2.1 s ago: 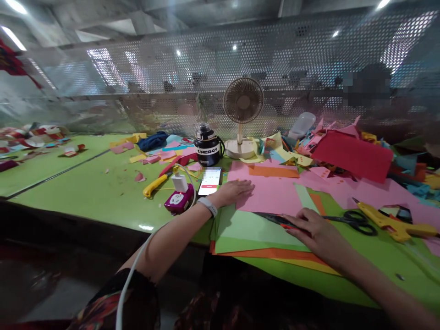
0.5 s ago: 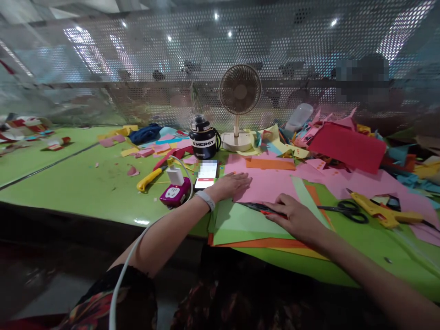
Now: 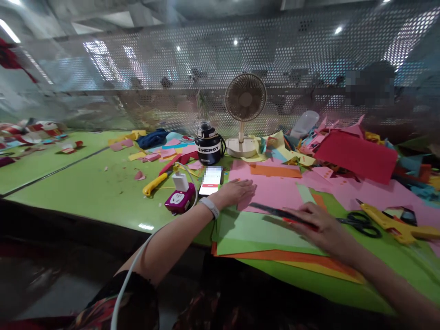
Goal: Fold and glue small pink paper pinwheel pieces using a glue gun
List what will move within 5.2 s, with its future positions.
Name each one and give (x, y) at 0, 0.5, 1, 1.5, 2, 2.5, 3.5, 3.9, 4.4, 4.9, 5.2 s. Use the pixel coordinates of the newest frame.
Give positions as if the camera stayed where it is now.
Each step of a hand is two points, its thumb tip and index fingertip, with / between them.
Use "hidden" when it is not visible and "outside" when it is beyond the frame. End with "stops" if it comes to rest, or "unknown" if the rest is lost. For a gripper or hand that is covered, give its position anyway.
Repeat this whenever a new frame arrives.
red and black utility knife: (287, 216) (337, 208) (343, 214) stops
left hand: (250, 194)/(257, 189) (259, 207)/(257, 185) (260, 208)/(259, 184) (269, 214)/(277, 202) (265, 215)/(269, 213) (262, 209)/(264, 213) (259, 206)/(254, 215) (258, 204)/(252, 212) stops
right hand: (293, 223)/(282, 209) (331, 211)/(324, 196) (291, 221)/(282, 207) (301, 216)/(286, 212) (298, 215)/(290, 213) (300, 207)/(295, 198) (282, 235)/(275, 210) (281, 238)/(273, 208) (281, 239)/(274, 207) (281, 238)/(273, 208) (280, 237)/(272, 210)

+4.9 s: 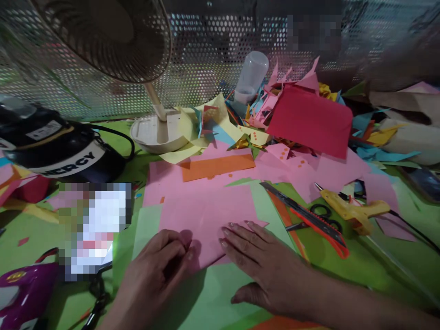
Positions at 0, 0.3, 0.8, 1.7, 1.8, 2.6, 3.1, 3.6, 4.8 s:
pink paper sheet: (206, 223) (207, 220) (207, 220) (211, 223) (211, 223) (211, 224) (208, 232) (203, 237) (206, 232)
left hand: (194, 253)/(187, 267) (195, 255)/(186, 267) (194, 254)/(185, 266) (191, 249)/(185, 264) (192, 249)/(185, 265) (199, 263)/(231, 245) (178, 277)/(213, 259) (151, 299)/(190, 275) (148, 242)/(109, 204)
right hand: (236, 307)/(221, 245) (234, 308)/(221, 246) (234, 306)/(220, 246) (236, 300)/(218, 246) (237, 299)/(219, 246) (240, 288)/(228, 233) (246, 282)/(236, 224) (232, 288)/(229, 224) (222, 230)/(228, 219)

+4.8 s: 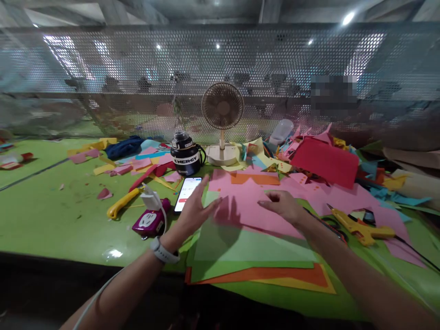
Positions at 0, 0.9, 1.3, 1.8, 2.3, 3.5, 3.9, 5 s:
pink paper sheet: (246, 205) (247, 223) (247, 215) (248, 210) (247, 208) stops
left hand: (218, 199)/(209, 175) (226, 231)/(239, 223) (232, 235)/(237, 230) (240, 214)/(234, 218) (238, 211)/(232, 216) (247, 251)/(255, 216) (246, 248)/(254, 214) (245, 255)/(253, 220)
right hand: (257, 202)/(259, 203) (272, 234)/(257, 217) (268, 245)/(254, 218) (261, 216)/(265, 223) (265, 216)/(259, 209) (255, 235)/(248, 219) (255, 237)/(250, 219) (263, 246)/(254, 225)

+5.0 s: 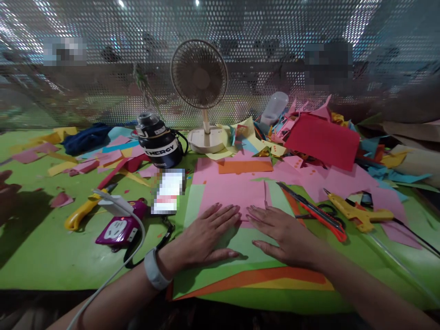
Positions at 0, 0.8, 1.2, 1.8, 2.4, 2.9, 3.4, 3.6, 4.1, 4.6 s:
left hand: (235, 257)/(244, 216) (232, 241)/(236, 205) (229, 245)/(227, 198) (236, 257)/(242, 215) unknown
right hand: (256, 245)/(246, 221) (254, 248)/(245, 223) (254, 247)/(245, 222) (259, 247)/(251, 214) (259, 251)/(250, 217) (238, 220)/(250, 230) (244, 226)/(261, 234) (269, 230)/(289, 238) (245, 225)/(258, 230) (241, 227)/(259, 230)

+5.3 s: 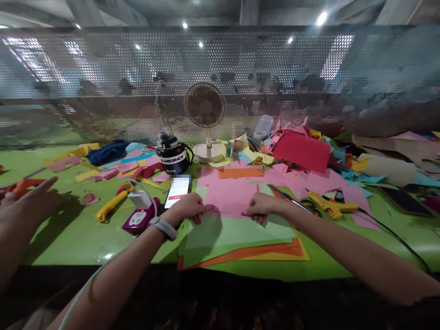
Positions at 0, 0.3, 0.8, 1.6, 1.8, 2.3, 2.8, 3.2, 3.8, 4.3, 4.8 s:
red and black utility knife: (292, 201) (292, 201) (288, 197) (271, 195) (270, 195) (270, 206) (269, 208) (268, 208) (267, 206) (264, 208) (260, 207)
left hand: (216, 208)/(202, 216) (239, 216)/(241, 200) (236, 226)/(236, 201) (237, 230)/(236, 201) stops
right hand: (240, 217)/(252, 219) (244, 211)/(255, 217) (296, 208)/(293, 202) (283, 201)/(277, 195) (283, 202)/(276, 196) (284, 213)/(273, 206) (284, 215)/(273, 208) (281, 214)/(270, 207) (277, 213)/(268, 206) (273, 214)/(264, 207) (270, 215)/(261, 207)

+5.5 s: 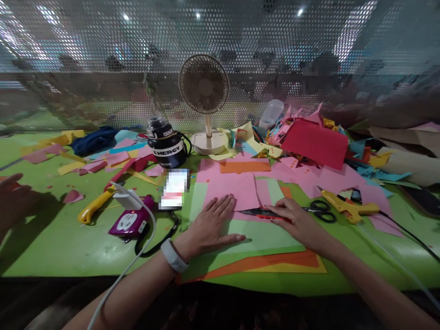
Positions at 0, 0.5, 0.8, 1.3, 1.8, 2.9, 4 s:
red and black utility knife: (265, 214) (261, 216) (261, 214) (260, 214) (256, 214) stops
right hand: (275, 218)/(262, 208) (272, 220)/(260, 210) (271, 219)/(260, 208) (271, 219)/(259, 207) (267, 218)/(257, 208) (267, 218)/(256, 210) (267, 210)/(266, 190)

